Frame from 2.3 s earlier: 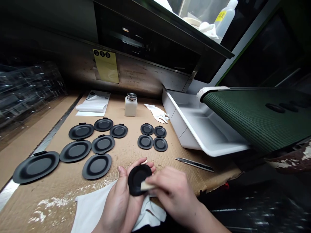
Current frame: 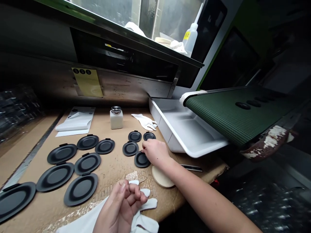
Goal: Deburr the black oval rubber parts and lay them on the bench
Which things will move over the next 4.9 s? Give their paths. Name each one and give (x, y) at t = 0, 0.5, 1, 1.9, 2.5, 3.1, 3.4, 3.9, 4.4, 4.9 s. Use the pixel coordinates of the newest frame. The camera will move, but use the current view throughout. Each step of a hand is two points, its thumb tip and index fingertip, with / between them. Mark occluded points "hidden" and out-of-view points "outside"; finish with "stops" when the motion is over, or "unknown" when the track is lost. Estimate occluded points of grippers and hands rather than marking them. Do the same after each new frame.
black oval rubber part: hidden hidden (177, 124) (127, 194) (134, 197) (128, 194) (125, 194) stops
slim metal utility knife: (190, 168) (190, 168) (190, 168) (190, 168) (190, 168) (178, 170) (172, 170) (124, 192) (125, 192) (124, 195)
right hand: (143, 151)/(145, 152) (174, 127)/(176, 128) (177, 132)/(176, 123) (159, 188)/(156, 180) (153, 173)/(147, 170) (180, 170)/(176, 166) (174, 175)/(170, 167) (138, 200)/(130, 185) (138, 200)/(129, 186) (138, 201)/(128, 188)

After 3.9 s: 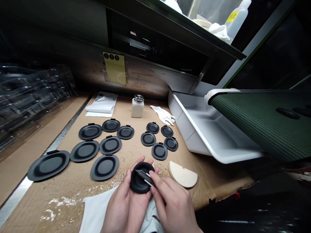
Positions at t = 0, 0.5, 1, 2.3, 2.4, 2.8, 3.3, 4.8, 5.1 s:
black oval rubber part: (142, 177) (142, 177) (143, 177) (147, 184) (147, 184) (148, 182) (149, 183) (146, 184) (142, 187)
cream half-round felt pad: (183, 175) (183, 175) (183, 175) (185, 168) (158, 200) (156, 172) (157, 172) (152, 178) (141, 166)
slim metal utility knife: (148, 179) (148, 178) (147, 182) (208, 169) stops
left hand: (135, 170)/(140, 157) (134, 171)/(140, 158) (135, 171)/(142, 159) (138, 169)/(150, 163) (137, 169)/(151, 165) (140, 167)/(151, 163) (141, 167)/(152, 164) (135, 167)/(151, 164) (135, 169)/(146, 162)
right hand: (157, 189)/(149, 173) (157, 189)/(148, 173) (157, 191)/(148, 175) (183, 177)/(175, 164) (171, 198)/(162, 187) (163, 173)/(156, 171) (162, 177)/(155, 174) (163, 183)/(155, 174) (149, 171)/(145, 163)

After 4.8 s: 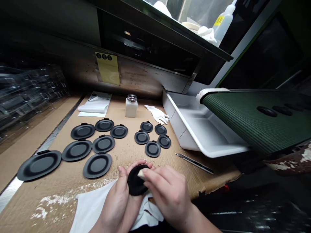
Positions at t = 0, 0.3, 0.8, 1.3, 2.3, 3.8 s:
cream half-round felt pad: (142, 174) (132, 163) (132, 187) (149, 172) (139, 188) (149, 174)
right hand: (153, 178)/(146, 170) (139, 167)/(135, 160) (137, 191)/(132, 184) (156, 180)/(148, 171) (149, 194)/(141, 186) (157, 178)/(149, 176)

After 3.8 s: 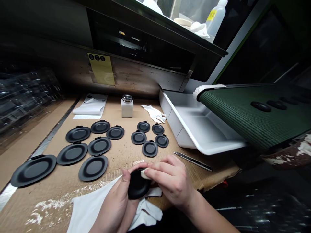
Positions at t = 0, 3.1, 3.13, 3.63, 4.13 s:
black oval rubber part: (139, 183) (148, 150) stops
cream half-round felt pad: (145, 174) (162, 167) stops
white cotton glove: (155, 114) (137, 96) (136, 98) (134, 103) (129, 101)
right hand: (151, 178)/(143, 177) (126, 82)/(129, 83) (125, 83)/(127, 84) (123, 96)/(126, 97) (114, 93)/(119, 95)

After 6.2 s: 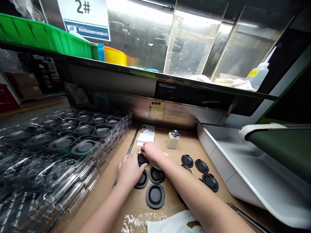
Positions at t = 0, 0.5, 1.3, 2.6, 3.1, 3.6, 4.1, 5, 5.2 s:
white cotton glove: (164, 154) (167, 155) (170, 148) (181, 170) (173, 171) (182, 185) (221, 183) (203, 177) (207, 171)
left hand: (145, 163)/(139, 153) (147, 158)/(141, 148) (158, 153)/(153, 146) (156, 211)/(154, 190) (157, 208)/(155, 187) (156, 204)/(151, 186) (182, 201)/(178, 180) (193, 181)/(184, 166) (192, 173)/(185, 162)
right hand: (141, 153)/(143, 150) (152, 146)/(154, 143) (162, 147)/(163, 144) (157, 171)/(160, 170) (164, 161)/(166, 162) (152, 190)/(152, 190) (194, 175)/(194, 179) (185, 161)/(186, 159) (183, 163)/(184, 162)

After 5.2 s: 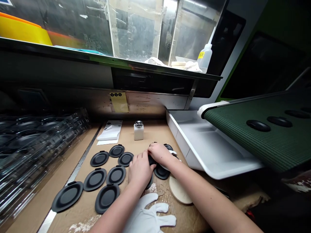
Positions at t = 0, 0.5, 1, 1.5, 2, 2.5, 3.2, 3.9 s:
white cotton glove: (169, 156) (165, 157) (169, 156) (173, 160) (175, 168) (178, 174) (179, 176) (189, 173)
left hand: (153, 162)/(148, 153) (155, 154)/(150, 146) (158, 147)/(154, 141) (164, 150)/(161, 144) (168, 156)/(165, 151) (177, 160)/(174, 152) (171, 158)/(170, 147) (164, 173)/(163, 157)
right hand: (146, 155)/(148, 153) (154, 142)/(155, 141) (159, 141)/(161, 139) (163, 144)/(165, 143) (172, 148)/(172, 149) (174, 155)/(176, 155) (172, 152)/(172, 150) (163, 162)/(163, 160)

